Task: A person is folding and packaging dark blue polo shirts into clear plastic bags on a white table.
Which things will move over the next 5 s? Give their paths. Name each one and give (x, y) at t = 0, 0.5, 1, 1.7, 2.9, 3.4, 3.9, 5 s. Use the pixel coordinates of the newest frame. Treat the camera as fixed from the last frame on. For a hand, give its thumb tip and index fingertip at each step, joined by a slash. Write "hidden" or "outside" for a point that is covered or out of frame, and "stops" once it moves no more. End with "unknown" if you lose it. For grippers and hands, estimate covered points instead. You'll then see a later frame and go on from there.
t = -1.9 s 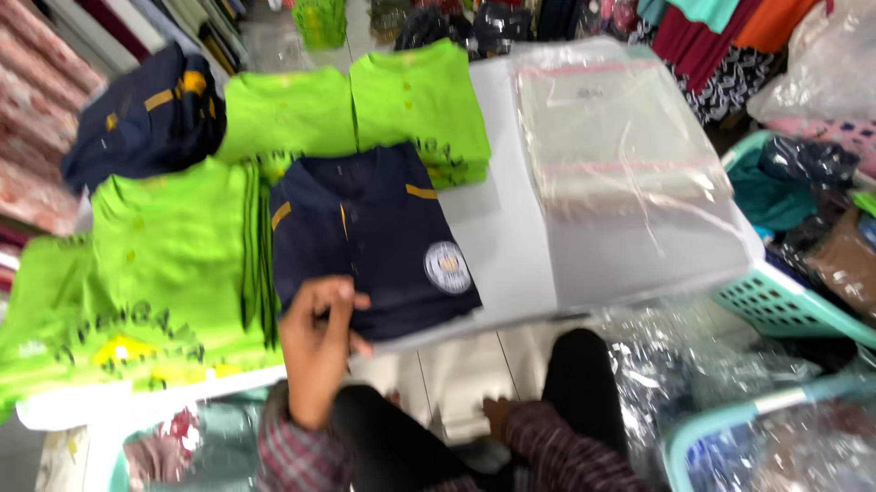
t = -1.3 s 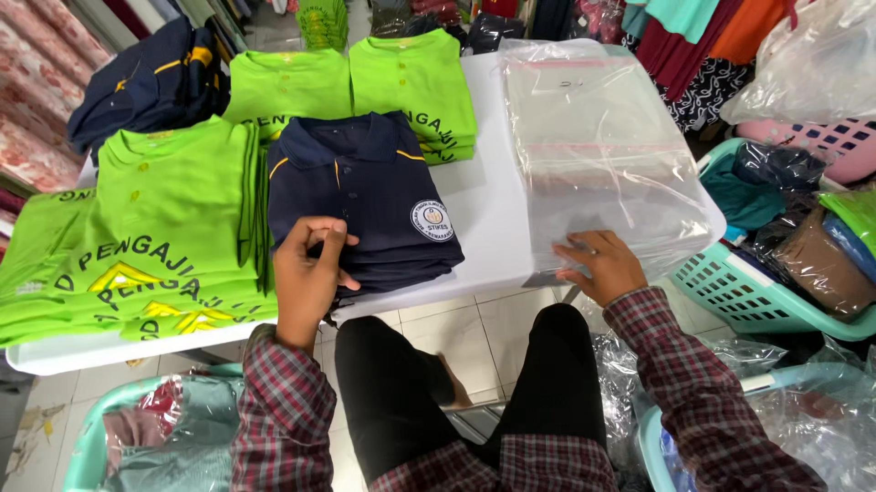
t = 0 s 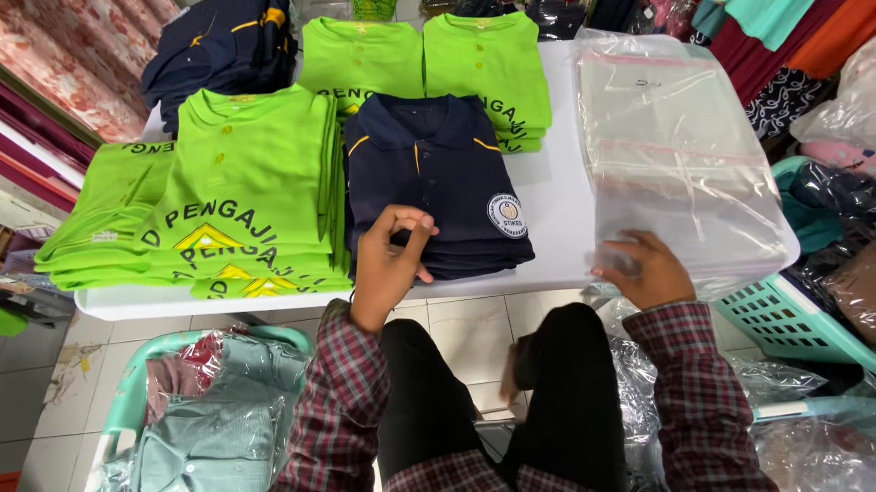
clear plastic bag: (684, 219) (696, 213) (691, 202) (734, 193) (681, 209) (715, 253) (737, 152) (671, 132)
left hand: (425, 225)/(428, 226) (535, 293)/(540, 295) (606, 240)/(593, 231) (575, 231)/(572, 231) (572, 188)/(560, 206) (649, 216)/(664, 214) (650, 95)/(665, 88) (537, 292)/(535, 287)
right hand: (602, 278)/(606, 250) (615, 257)/(609, 253) (643, 220)/(643, 215) outside (754, 173)/(729, 174) (809, 210)/(818, 204) (870, 206)/(873, 203) (580, 203)/(576, 179)

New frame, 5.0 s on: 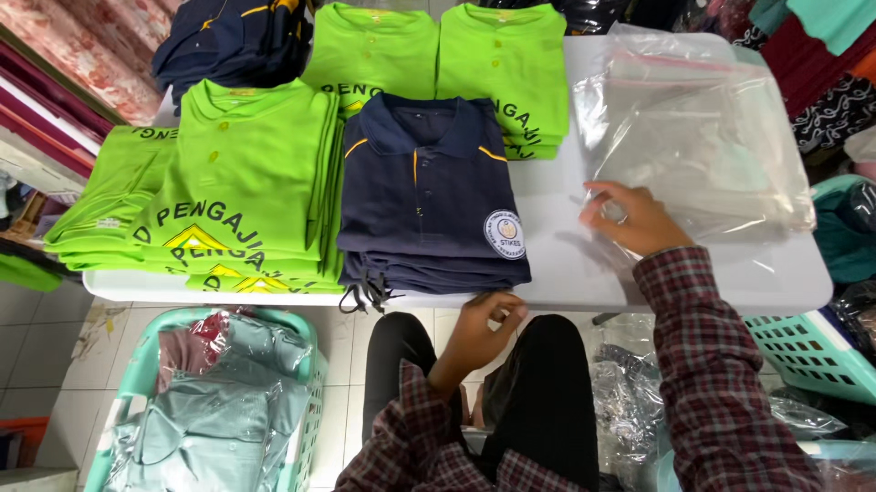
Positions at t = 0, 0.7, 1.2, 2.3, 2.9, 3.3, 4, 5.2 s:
clear plastic bag: (691, 157) (676, 160) (677, 159) (677, 159) (677, 159) (677, 159) (677, 159) (694, 196)
stack of navy polo shirts: (431, 195) (431, 195) (419, 194) (469, 219) (507, 202) (662, 104) (682, 61) (676, 75)
left hand: (527, 316)/(526, 310) (378, 305)/(385, 307) (358, 236)/(348, 253) (392, 216)/(417, 236) (417, 217)/(410, 224) (567, 113)/(572, 109) (663, 10)/(662, 30) (593, 205)/(590, 192)
right hand: (584, 224)/(585, 197) (567, 190)/(580, 185) (479, 191)/(487, 225) (529, 223)/(519, 232) (577, 212)/(561, 220) (748, 127)/(727, 129) (735, 54)/(727, 67) (662, 222)/(656, 224)

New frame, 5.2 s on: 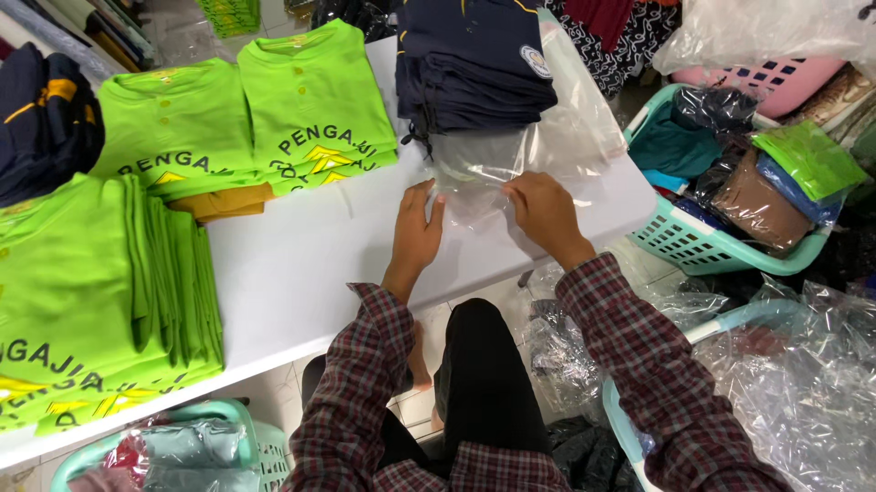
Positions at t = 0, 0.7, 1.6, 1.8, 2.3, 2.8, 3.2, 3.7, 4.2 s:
clear plastic bag: (500, 171) (470, 202) (316, 212) (328, 236) (324, 250) (317, 234) (304, 247) (303, 248) (300, 228)
left hand: (440, 200)/(436, 187) (468, 224)/(451, 209) (274, 261)/(277, 258) (288, 260)/(277, 270) (289, 266)/(286, 264) (297, 276)/(280, 254) (306, 278)/(295, 260) (304, 271)/(268, 267) (317, 261)/(250, 256)
right hand: (504, 194)/(501, 197) (522, 224)/(513, 229) (403, 96)/(402, 93) (348, 216)/(342, 224) (337, 246)/(333, 241) (392, 204)/(363, 183) (344, 256)/(348, 236) (346, 243)/(366, 227) (364, 218)/(377, 203)

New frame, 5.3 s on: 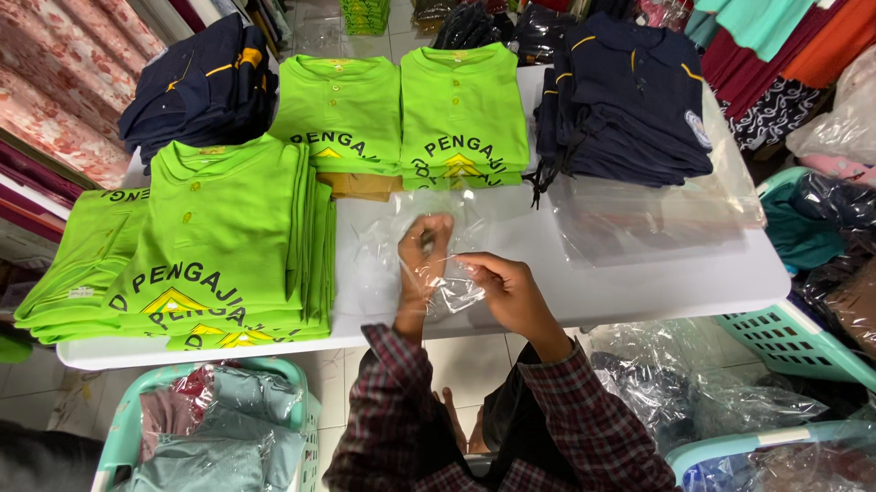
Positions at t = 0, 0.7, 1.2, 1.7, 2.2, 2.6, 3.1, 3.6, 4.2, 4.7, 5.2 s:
clear plastic bag: (424, 253) (420, 238) (420, 217) (454, 226) (454, 191) stops
navy polo shirt: hidden hidden hidden hidden hidden hidden (642, 82) (644, 77) (651, 83) (621, 238) (615, 263)
left hand: (454, 224)/(449, 234) (392, 183)/(413, 193) (438, 181)/(381, 180) (441, 230)/(406, 203) (481, 312)/(475, 292) (564, 187)/(558, 180) (626, 78)/(568, 108) (618, 79)/(579, 114) (619, 97)/(586, 108) (613, 298)/(565, 256) (599, 313)/(552, 255)
right hand: (474, 276)/(456, 264) (491, 297)/(477, 301) (499, 264)/(508, 276) (493, 263)/(488, 241) (465, 264)/(477, 211) (677, 132)/(689, 101) (683, 120)/(700, 151) (694, 100)/(687, 132) (704, 117)/(691, 132) (674, 292)/(687, 248) (645, 283)/(675, 263)

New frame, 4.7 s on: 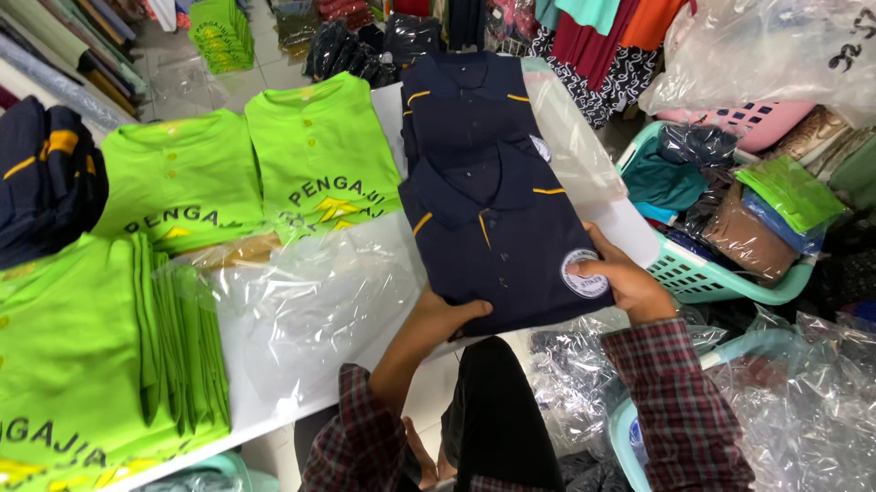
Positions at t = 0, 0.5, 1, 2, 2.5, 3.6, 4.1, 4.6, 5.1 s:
navy polo shirt: (500, 243) (499, 269) (493, 268) (504, 260) (539, 249) (555, 243) (539, 246) stops
navy trousers with yellow stripe: hidden hidden hidden hidden (449, 245) (392, 269) (394, 278) (406, 311) (422, 315)
left hand: (503, 307)/(459, 270) (497, 323)/(447, 272) (470, 281)/(451, 270) (407, 271)/(434, 266) (474, 261)/(440, 264) (365, 288)/(354, 263) (342, 305)/(347, 278) (390, 329)/(358, 289) (397, 376)/(400, 315)
right hand: (564, 277)/(567, 231) (534, 278)/(560, 248) (532, 258)/(552, 252) (560, 256)/(542, 256) (583, 267)/(580, 244) (584, 259)/(577, 232) (473, 237)/(427, 254) (381, 316)/(382, 292) (396, 315)/(399, 296)

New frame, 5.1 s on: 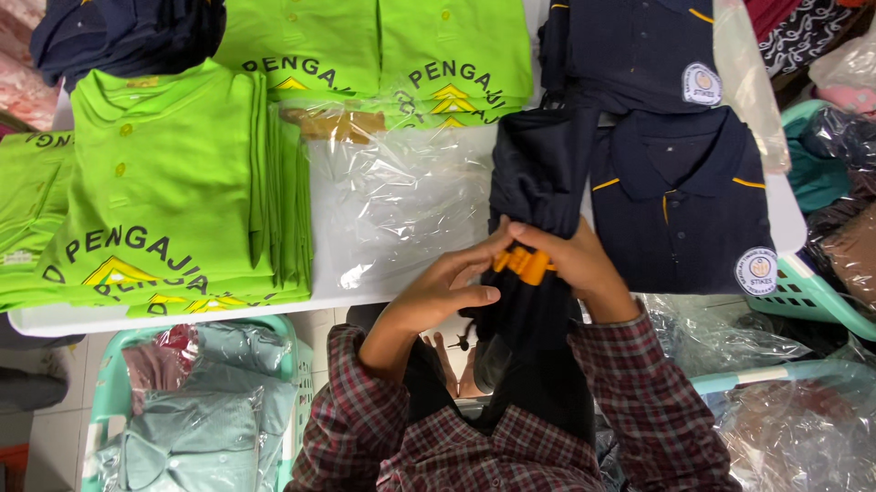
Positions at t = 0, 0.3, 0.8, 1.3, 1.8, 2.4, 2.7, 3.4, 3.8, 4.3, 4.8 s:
clear plastic bag: (397, 191) (397, 191) (411, 189) (461, 187) (389, 191) (405, 170) (459, 152) (486, 179) (488, 196) (480, 228) (482, 227)
navy trousers with yellow stripe: (531, 246) (587, 253) (585, 270) (511, 252) (488, 238) (483, 240) (485, 226) (491, 208) (499, 206) (482, 216) (492, 215)
left hand: (502, 301)/(514, 240) (407, 287)/(412, 239) (370, 197)/(374, 171) (403, 190)/(423, 174) (452, 226)/(477, 214) (427, 199)/(439, 169) (433, 236)/(405, 206) (455, 290)/(452, 206) (486, 287)/(476, 256) (461, 288)/(462, 283) (454, 302)/(464, 298)
right hand: (505, 239)/(509, 220) (583, 238)/(598, 198) (601, 283)/(582, 252) (514, 265)/(497, 229) (468, 234)/(486, 197) (452, 240)/(473, 193) (462, 215)/(501, 174) (472, 186)/(490, 168) (499, 163)/(516, 173) (500, 201)/(491, 154) (470, 293)/(450, 235)

